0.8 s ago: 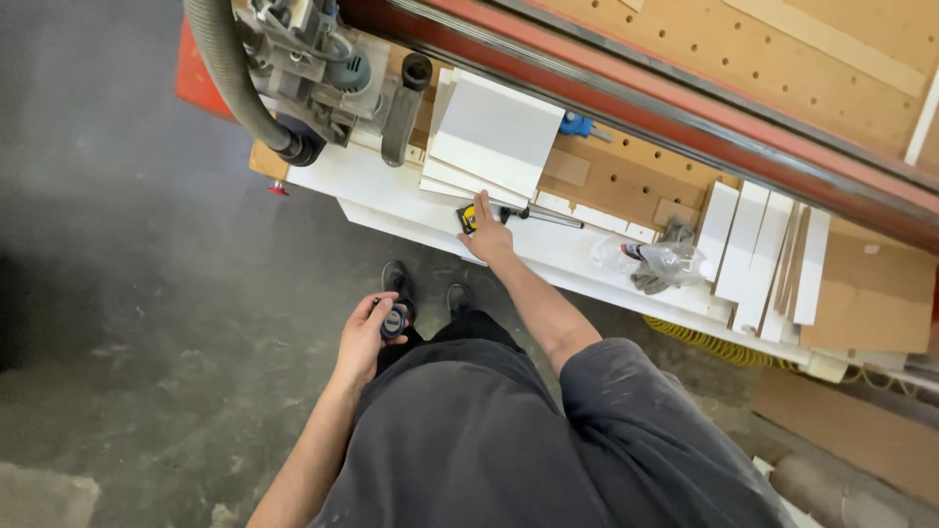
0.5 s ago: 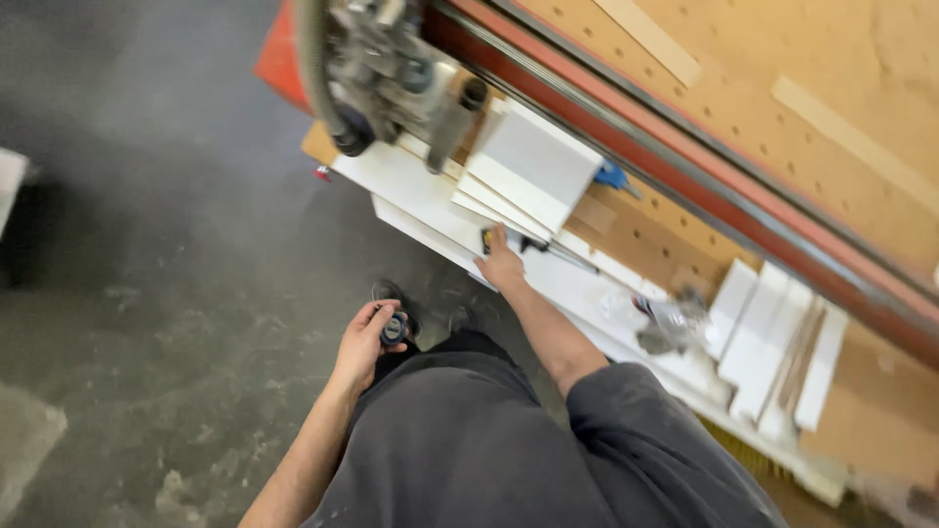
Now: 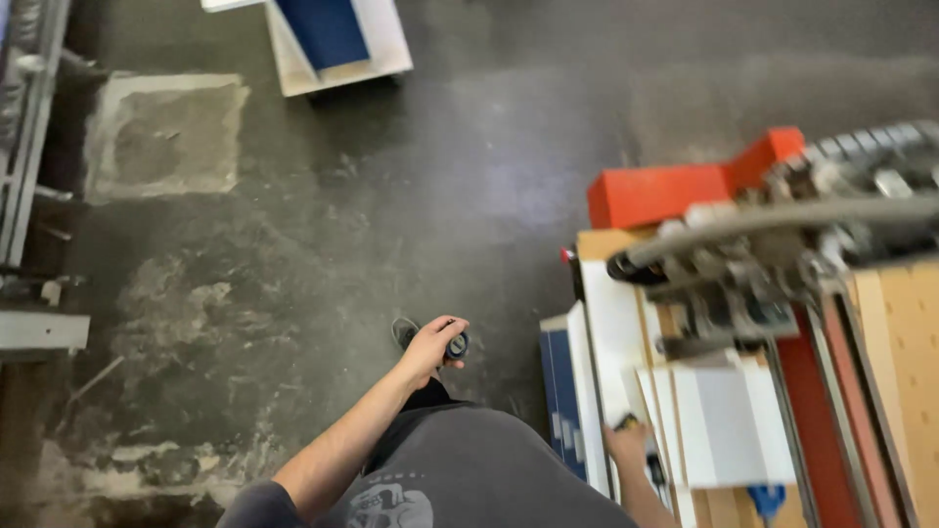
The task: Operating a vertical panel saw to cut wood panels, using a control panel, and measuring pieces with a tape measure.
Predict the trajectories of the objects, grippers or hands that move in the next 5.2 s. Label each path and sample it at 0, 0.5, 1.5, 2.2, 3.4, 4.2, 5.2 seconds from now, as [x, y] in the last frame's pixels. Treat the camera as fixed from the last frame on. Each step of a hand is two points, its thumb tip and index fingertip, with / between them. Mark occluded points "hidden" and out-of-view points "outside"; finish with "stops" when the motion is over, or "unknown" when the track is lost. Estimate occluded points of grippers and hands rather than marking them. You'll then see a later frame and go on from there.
round black tape measure: [456, 345] [320, 234] [224, 36] outside outside outside outside
left hand: [464, 323]/[469, 327] [317, 212]/[327, 215] [217, 19]/[226, 25] outside outside outside outside
right hand: [604, 425]/[647, 424] [496, 289]/[516, 307] outside outside outside outside outside

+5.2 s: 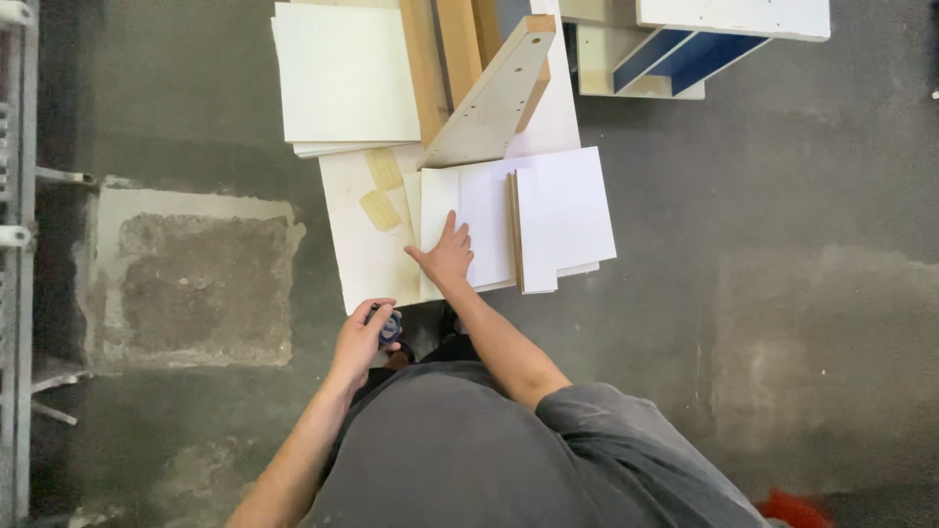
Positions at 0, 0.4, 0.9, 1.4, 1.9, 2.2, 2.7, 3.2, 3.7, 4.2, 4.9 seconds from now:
round black tape measure: [387, 326] [379, 332] [387, 321] [399, 317] [400, 320] [388, 331] [371, 342] [357, 344] [351, 359] [339, 457] [386, 235]
narrow white board: [439, 223] [441, 224] [443, 236] [443, 236] [443, 236] [441, 232] [468, 226] [445, 229] [487, 220] [475, 247] [475, 247]
left hand: [388, 306]/[392, 301] [380, 313]/[385, 310] [392, 303]/[396, 299] [404, 300]/[407, 296] [401, 302]/[405, 297] [387, 311]/[392, 308] [369, 323]/[374, 317] [355, 324]/[361, 319] [344, 338]/[346, 332] [310, 479]/[320, 453] outside
right hand: [406, 251]/[453, 212] [423, 247]/[454, 212] [513, 243]/[547, 207] [527, 241]/[562, 210] [518, 241]/[545, 219] [435, 256]/[457, 228] [447, 240]/[475, 220] [430, 247]/[457, 217] [478, 237]/[499, 206] [362, 470]/[310, 469] [373, 242]/[379, 227]

